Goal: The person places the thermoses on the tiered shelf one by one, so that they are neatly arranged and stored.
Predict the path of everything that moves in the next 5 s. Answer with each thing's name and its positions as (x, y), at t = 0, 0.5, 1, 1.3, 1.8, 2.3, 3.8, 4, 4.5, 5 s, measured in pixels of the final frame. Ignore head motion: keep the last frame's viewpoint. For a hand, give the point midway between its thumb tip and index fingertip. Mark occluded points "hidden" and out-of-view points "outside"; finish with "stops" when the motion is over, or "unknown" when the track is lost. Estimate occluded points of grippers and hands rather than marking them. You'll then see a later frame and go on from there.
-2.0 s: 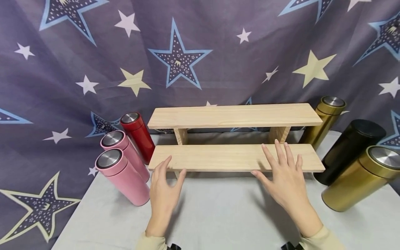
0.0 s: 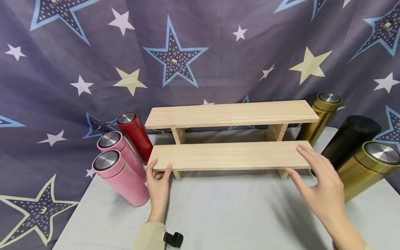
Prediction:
gold thermos with steel cap: (361, 174) (361, 174) (361, 174) (361, 174) (355, 173) (356, 175) (297, 162) (282, 157) (245, 142) (221, 128)
right hand: (288, 158) (359, 177) (377, 180) (361, 175) (349, 178) (348, 178) (289, 166) (274, 161) (239, 146) (216, 130)

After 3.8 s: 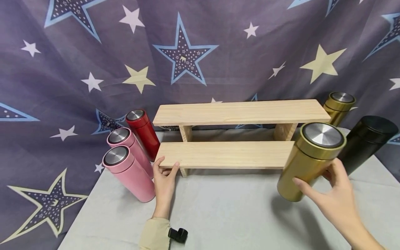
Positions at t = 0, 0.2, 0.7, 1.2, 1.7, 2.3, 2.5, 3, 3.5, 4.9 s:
gold thermos with steel cap: (309, 162) (293, 157) (255, 141) (230, 126) (207, 108) (190, 84) (188, 77) stops
right hand: (300, 167) (284, 161) (248, 145) (225, 129) (204, 110) (189, 84) (185, 78) (182, 78) (184, 79) (204, 99)

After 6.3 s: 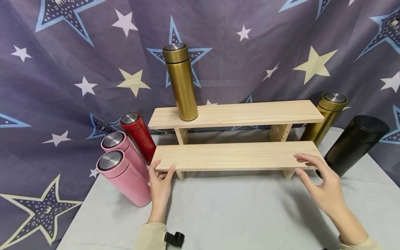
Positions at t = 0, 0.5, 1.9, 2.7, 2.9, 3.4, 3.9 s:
black thermos: (351, 148) (351, 148) (351, 148) (351, 148) (353, 150) (359, 157) (362, 160)
right hand: (291, 160) (327, 166) (342, 155) (342, 153) (344, 154) (352, 162) (356, 161)

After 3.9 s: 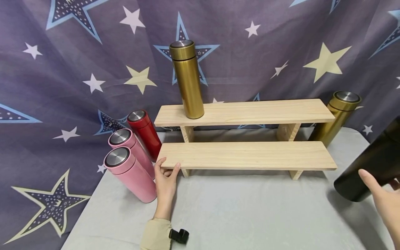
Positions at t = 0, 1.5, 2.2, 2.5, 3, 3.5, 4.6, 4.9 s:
black thermos: (376, 162) (284, 140) (268, 115) (265, 102) (255, 83) (244, 73) (234, 73) (235, 73)
right hand: (369, 163) (275, 145) (258, 119) (256, 106) (247, 88) (238, 79) (228, 78) (229, 77)

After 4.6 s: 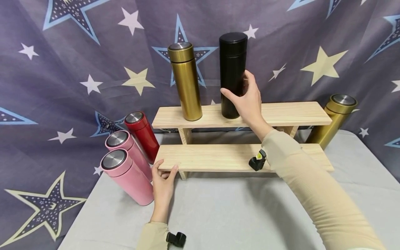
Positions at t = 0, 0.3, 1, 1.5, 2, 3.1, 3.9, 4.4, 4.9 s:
gold thermos with steel cap: (333, 122) (333, 122) (333, 122) (333, 122) (333, 122) (333, 122) (333, 123) (332, 122) (343, 125)
right hand: (226, 80) (227, 79) (231, 85) (253, 109) (285, 128) (325, 143) (327, 128) (325, 125) (336, 126)

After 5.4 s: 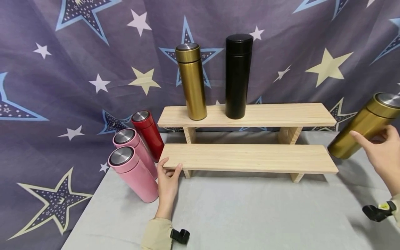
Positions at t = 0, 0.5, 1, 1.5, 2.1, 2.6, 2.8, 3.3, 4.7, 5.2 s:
gold thermos with steel cap: (366, 126) (373, 125) (355, 119) (332, 107) (303, 86) (297, 75) (296, 74) (293, 75) stops
right hand: (358, 128) (365, 130) (347, 123) (321, 111) (293, 89) (287, 79) (286, 77) (285, 77) (311, 118) (326, 143)

